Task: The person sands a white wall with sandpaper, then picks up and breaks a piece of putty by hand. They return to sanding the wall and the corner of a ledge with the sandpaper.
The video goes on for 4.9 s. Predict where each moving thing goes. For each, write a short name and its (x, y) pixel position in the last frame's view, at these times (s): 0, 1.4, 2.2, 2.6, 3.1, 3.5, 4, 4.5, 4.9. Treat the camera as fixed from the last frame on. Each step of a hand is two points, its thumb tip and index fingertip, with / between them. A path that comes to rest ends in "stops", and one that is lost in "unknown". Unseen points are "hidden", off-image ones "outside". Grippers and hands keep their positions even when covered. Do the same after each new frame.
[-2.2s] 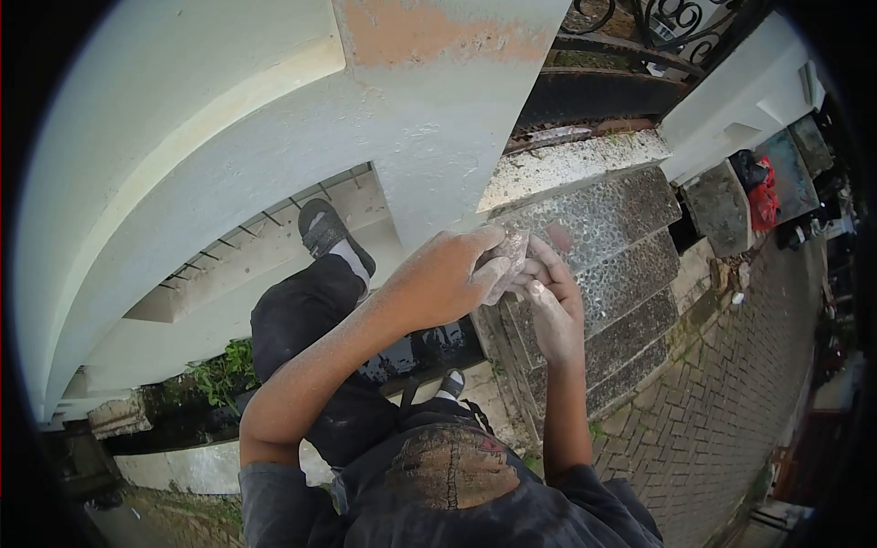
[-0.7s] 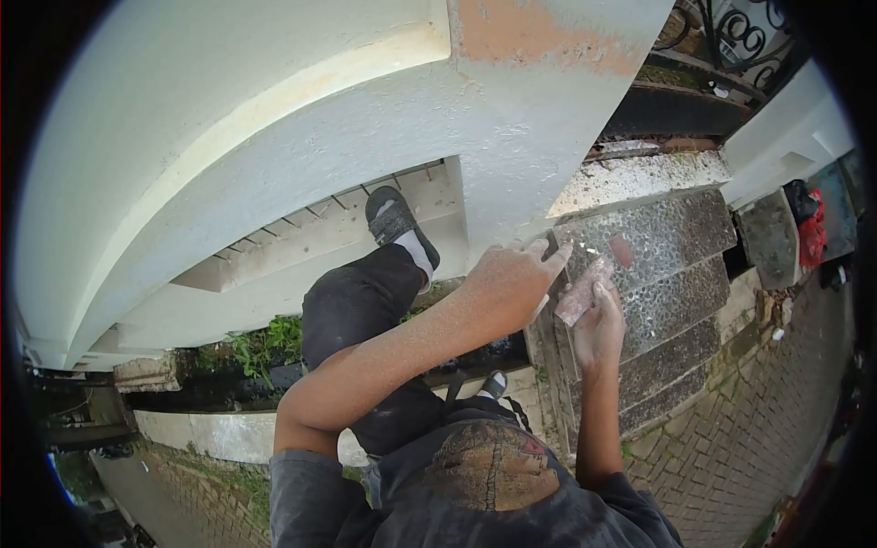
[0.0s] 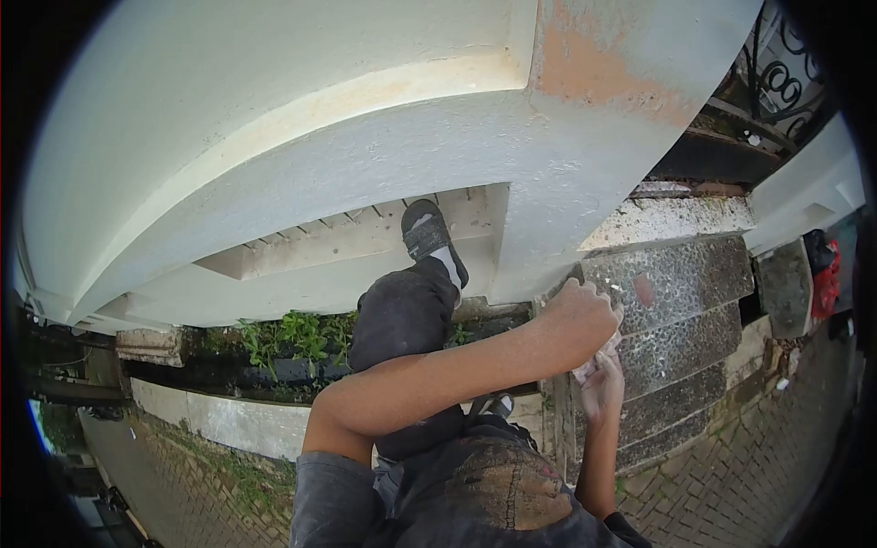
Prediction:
folded sandpaper sheet: (592, 363) (546, 315) (668, 94) (653, 103) (645, 59) (593, 18) (564, 65) (560, 1) (551, 101)
left hand: (591, 332)/(610, 308) (536, 104)/(544, 79) (510, 82)/(519, 59) (503, 85)/(511, 58) (511, 107)/(522, 77) (482, 45)/outside (477, 45)/(476, 3) (477, 47)/(479, 9) (483, 50)/(487, 13)
right hand: (599, 355)/(601, 332) (549, 315)/(547, 309) (640, 108)/(656, 88) (637, 112)/(651, 104) (637, 89)/(634, 69) (602, 49)/(591, 33) (588, 83)/(560, 57) (573, 26)/(552, 4) (568, 105)/(561, 95)

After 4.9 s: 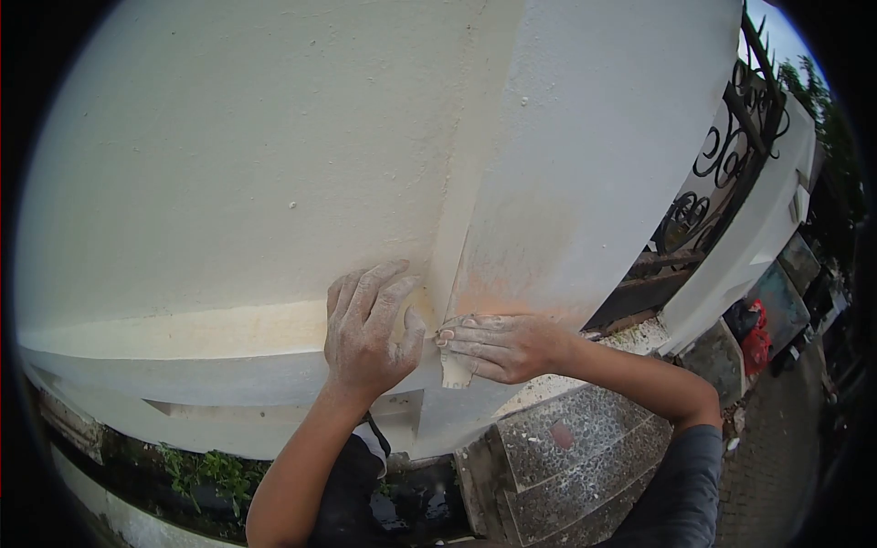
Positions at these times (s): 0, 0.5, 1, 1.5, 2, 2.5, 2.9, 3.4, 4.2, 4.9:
folded sandpaper sheet: (459, 352) (479, 252) (463, 342) (507, 244) (465, 338) (487, 283) (463, 332) (484, 282) (480, 285) (503, 245)
right hand: (473, 356)/(467, 346) (479, 289)/(467, 264) (474, 346)/(464, 334) (491, 291)/(486, 272) (475, 349)/(466, 337) (479, 304)/(480, 290) (469, 344)/(462, 334) (486, 302)/(478, 288) (474, 303)/(473, 288) (481, 276)/(488, 255)

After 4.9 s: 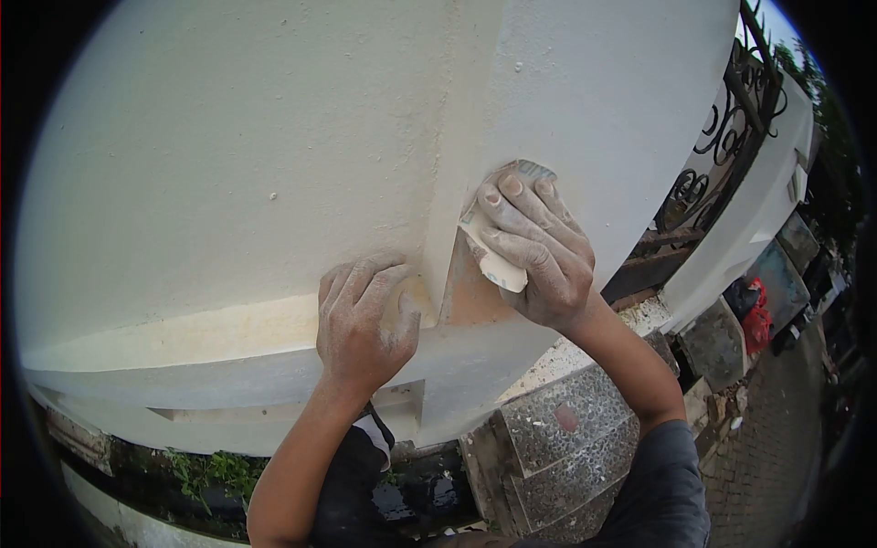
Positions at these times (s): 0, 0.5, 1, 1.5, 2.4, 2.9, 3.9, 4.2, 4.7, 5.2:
folded sandpaper sheet: (500, 226) (468, 320) (520, 194) (460, 318) (509, 192) (465, 313) (524, 211) (517, 183) (466, 290) (467, 249)
left hand: (399, 305)/(405, 275) (403, 306)/(415, 282) (404, 306)/(415, 281) (403, 306)/(413, 284) (406, 307)/(418, 285) (405, 307)/(413, 284) (410, 306)/(422, 284) (412, 307)/(422, 281) (395, 300)/(413, 278) (393, 299)/(412, 275)
right hand: (477, 261)/(484, 238) (473, 318)/(469, 309) (487, 243)/(496, 220) (460, 335)/(456, 320) (485, 240)/(488, 211) (465, 326)/(461, 318) (503, 259)/(510, 240) (496, 232)/(499, 206) (465, 311)/(460, 296) (465, 278)/(458, 257)

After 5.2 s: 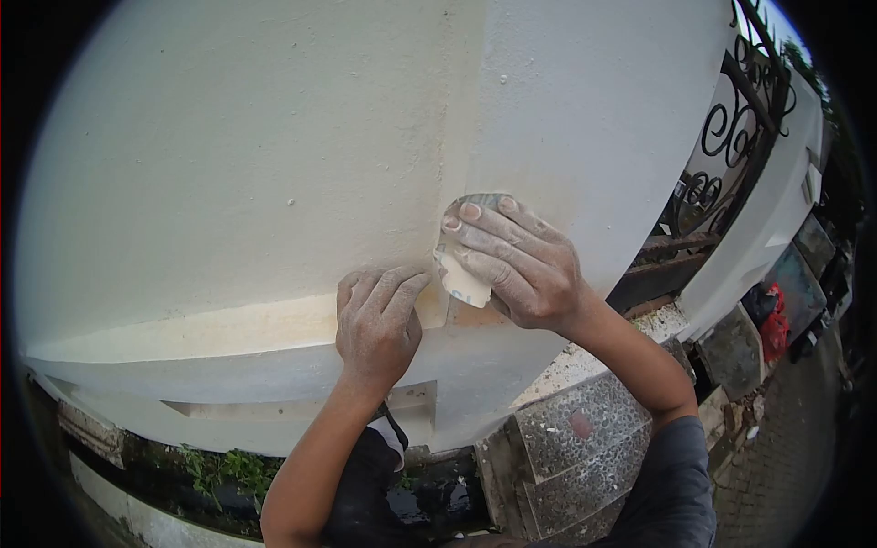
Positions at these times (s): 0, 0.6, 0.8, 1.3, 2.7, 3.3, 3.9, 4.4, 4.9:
folded sandpaper sheet: (469, 251) (445, 318) (465, 196) (451, 318) (468, 321) (553, 180) (512, 300) (571, 210) (521, 312)
left hand: (403, 298)/(420, 275) (402, 299)/(417, 277) (400, 297)/(415, 275) (398, 302)/(414, 276) (401, 303)/(419, 284) (405, 305)/(421, 288) (399, 307)/(417, 291) stops
right hand: (468, 278)/(460, 257) (449, 331)/(445, 317) (460, 241)/(453, 214) (460, 325)/(449, 313) (464, 333)/(460, 323) (525, 211)/(537, 194) (506, 311)/(506, 305) (539, 237)/(554, 219) (508, 319)/(513, 315)

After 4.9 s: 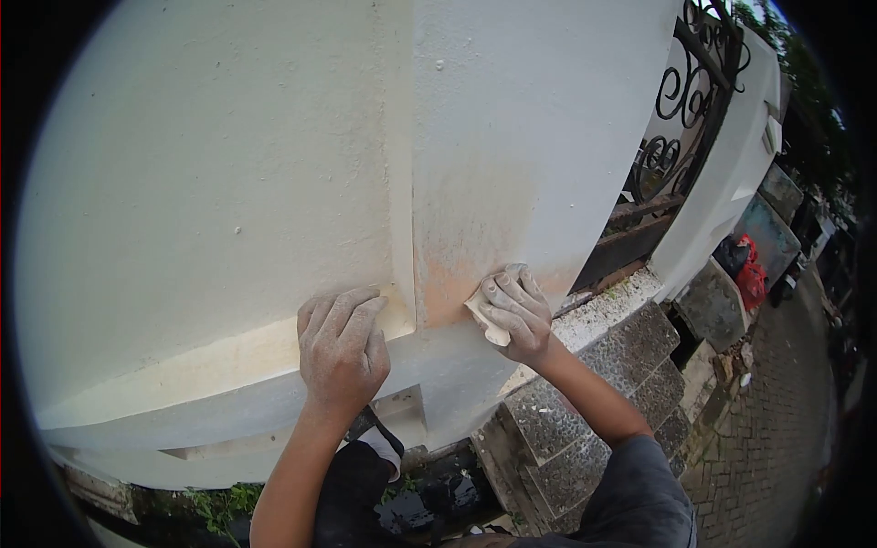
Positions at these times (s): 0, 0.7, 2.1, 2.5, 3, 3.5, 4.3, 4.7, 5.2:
folded sandpaper sheet: (492, 304) (490, 290) (531, 186) (518, 210) (460, 311) (466, 253) (445, 198) (438, 204) (444, 276)
left hand: (364, 324)/(379, 304) (369, 326)/(383, 307) (409, 332)/(409, 290) (418, 324)/(411, 287) (413, 325)/(411, 293) (412, 323)/(406, 288) (403, 328)/(398, 316) (389, 347)/(388, 348) (392, 349)/(389, 348)
right hand: (479, 314)/(484, 309) (470, 308)/(481, 304) (515, 213)/(520, 213) (500, 234)/(503, 234) (443, 324)/(445, 321) (445, 270)/(449, 265) (422, 239)/(419, 234) (419, 250)/(416, 244) (429, 296)/(424, 295)

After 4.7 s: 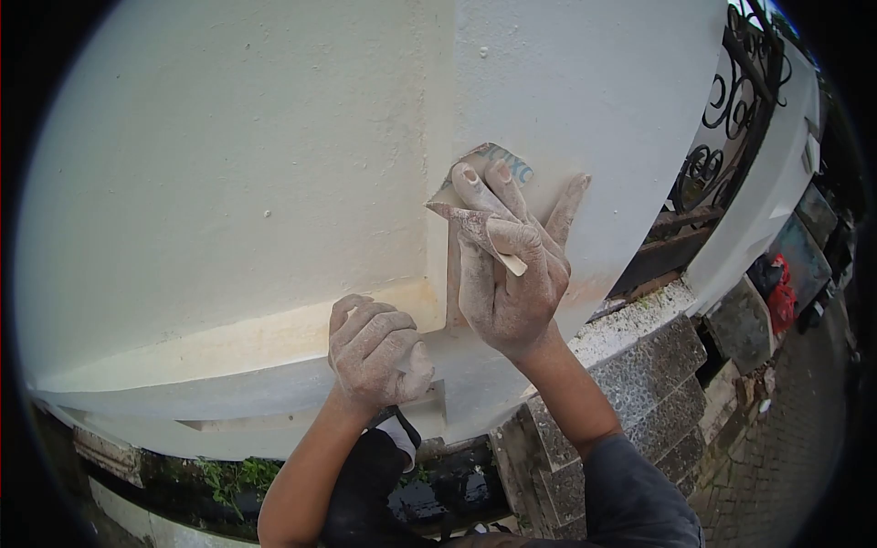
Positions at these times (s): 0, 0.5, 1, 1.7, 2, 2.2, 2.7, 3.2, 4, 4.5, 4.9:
folded sandpaper sheet: (478, 200) (479, 275) (471, 289) (480, 285) (459, 285) (443, 195) (477, 285) (445, 235) (459, 226) (482, 252) (465, 209)
left hand: (415, 342)/(414, 344) (419, 345)/(416, 344) (426, 346)/(423, 344) (421, 346)/(419, 342) (420, 344)/(418, 343) (417, 348)/(415, 341) (409, 352)/(409, 346) (419, 348)/(416, 345) (416, 348)/(413, 347) (418, 351)/(417, 347) (419, 341)/(425, 313)
right hand: (454, 247)/(452, 241) (461, 294)/(457, 293) (453, 313)/(451, 301) (461, 304)/(457, 300) (441, 309)/(439, 299) (436, 244)/(429, 236) (465, 304)/(462, 299) (435, 267)/(429, 257) (437, 264)/(443, 259) (461, 281)/(462, 279) (446, 244)/(446, 244)

